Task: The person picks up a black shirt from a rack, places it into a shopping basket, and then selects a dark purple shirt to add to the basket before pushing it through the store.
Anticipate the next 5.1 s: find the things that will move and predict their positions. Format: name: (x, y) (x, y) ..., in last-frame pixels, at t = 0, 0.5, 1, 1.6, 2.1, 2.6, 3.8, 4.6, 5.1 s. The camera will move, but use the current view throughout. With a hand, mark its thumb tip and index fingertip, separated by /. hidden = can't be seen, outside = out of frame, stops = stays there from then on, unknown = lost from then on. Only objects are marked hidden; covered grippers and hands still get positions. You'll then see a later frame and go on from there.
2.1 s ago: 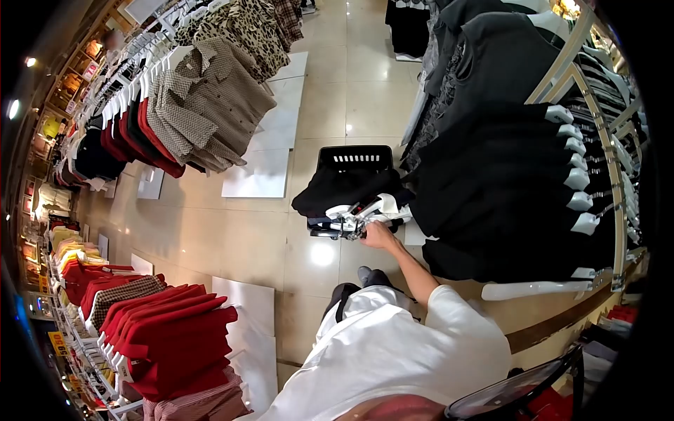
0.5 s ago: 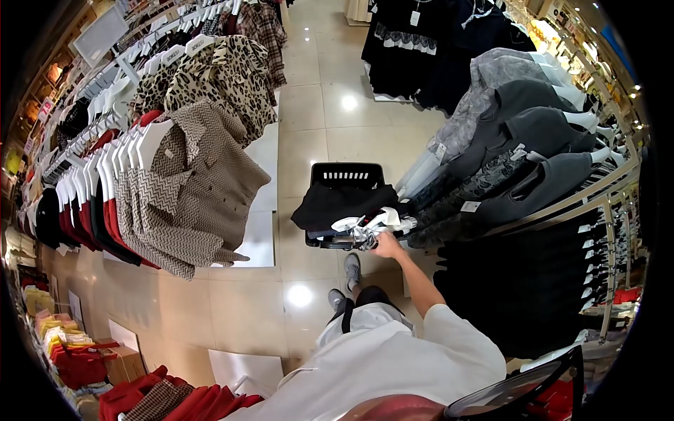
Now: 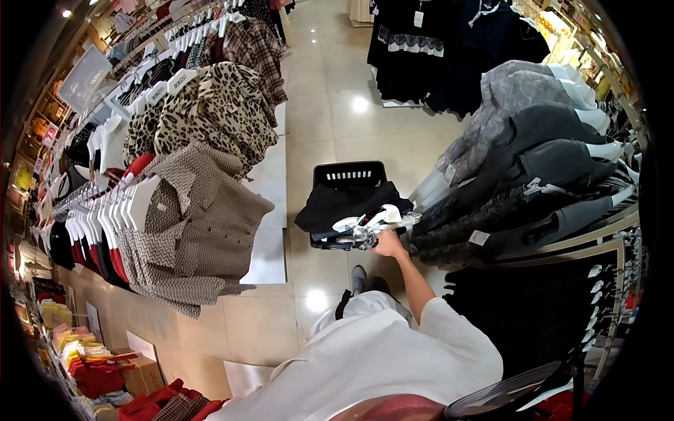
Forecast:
black shopping basket cart with clothes: (351, 203) (351, 170) (348, 140) (352, 119) (365, 104) (381, 98) (421, 83) (460, 90) (481, 97)
left hand: (307, 337)/(304, 334) (304, 329)/(305, 325) (324, 177)/(326, 157) (329, 152)/(332, 152) (333, 126)/(335, 126) (337, 109)/(341, 110) (388, 73)/(389, 75) (433, 81)/(433, 82) (453, 87)/(454, 88)
right hand: (372, 250)/(377, 243) (363, 212)/(368, 207) (357, 184)/(363, 183) (355, 159)/(362, 159) (355, 137)/(362, 138) (359, 117)/(363, 118) (388, 82)/(391, 87) (434, 90)/(438, 95) (460, 94)/(463, 100)

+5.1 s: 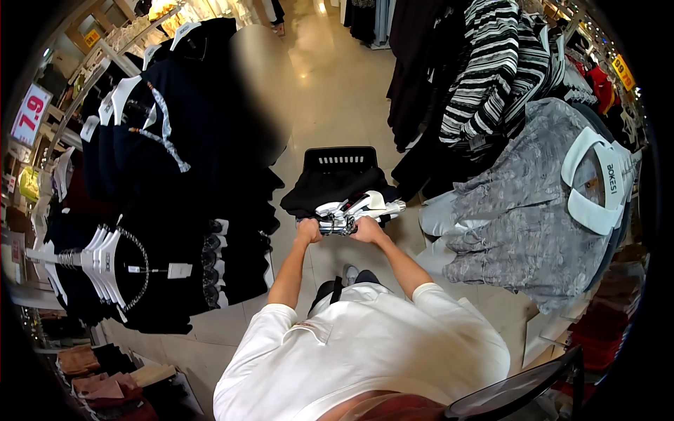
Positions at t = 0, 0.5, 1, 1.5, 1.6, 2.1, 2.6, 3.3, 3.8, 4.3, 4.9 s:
black shopping basket cart with clothes: (339, 187) (332, 152) (321, 117) (323, 92) (325, 88) (331, 65) (336, 50) (340, 33) (349, 27) (365, 22) (383, 17)
left hand: (318, 233)/(315, 229) (308, 192)/(307, 191) (299, 148)/(298, 147) (299, 119)/(299, 117) (300, 113)/(300, 112) (304, 84)/(305, 84) (306, 64)/(309, 64) (315, 45)/(315, 44) (324, 36)/(324, 36) (337, 25)/(339, 26) (358, 18)/(359, 19)
right hand: (352, 236)/(356, 229) (342, 195)/(348, 191) (325, 153)/(331, 149) (321, 123)/(327, 122) (322, 116)/(328, 116) (324, 88)/(328, 88) (323, 68)/(329, 69) (322, 44)/(329, 46) (330, 35)/(335, 38) (343, 28)/(348, 30) (362, 17)/(365, 21)

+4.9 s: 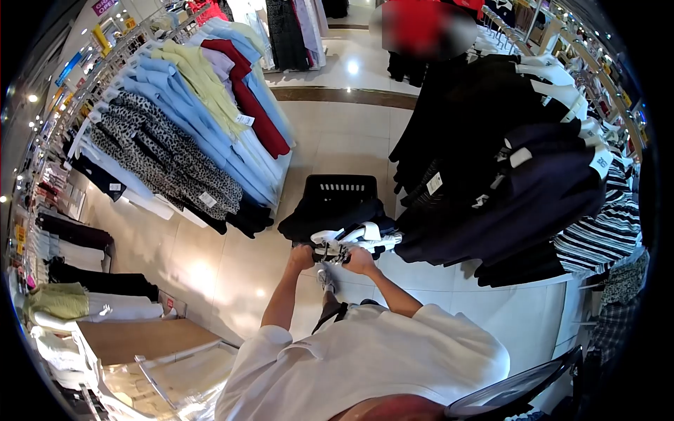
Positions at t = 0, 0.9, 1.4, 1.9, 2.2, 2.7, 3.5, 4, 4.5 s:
black shopping basket cart with clothes: (338, 215) (333, 156) (344, 125) (353, 99) (357, 89) (363, 73) (382, 63) (397, 62) (409, 60)
left hand: (310, 257)/(311, 256) (301, 186)/(301, 184) (310, 149)/(310, 149) (323, 122)/(323, 122) (326, 108)/(326, 109) (332, 81)/(333, 82) (349, 62)/(351, 63) (365, 52)/(367, 53) (383, 49)/(384, 50)
right hand: (342, 265)/(348, 259) (325, 195)/(333, 195) (332, 159)/(339, 160) (345, 125)/(350, 126) (348, 111)/(351, 113) (346, 91)/(351, 94) (354, 68)/(358, 72) (365, 55)/(366, 59) (378, 50)/(380, 55)

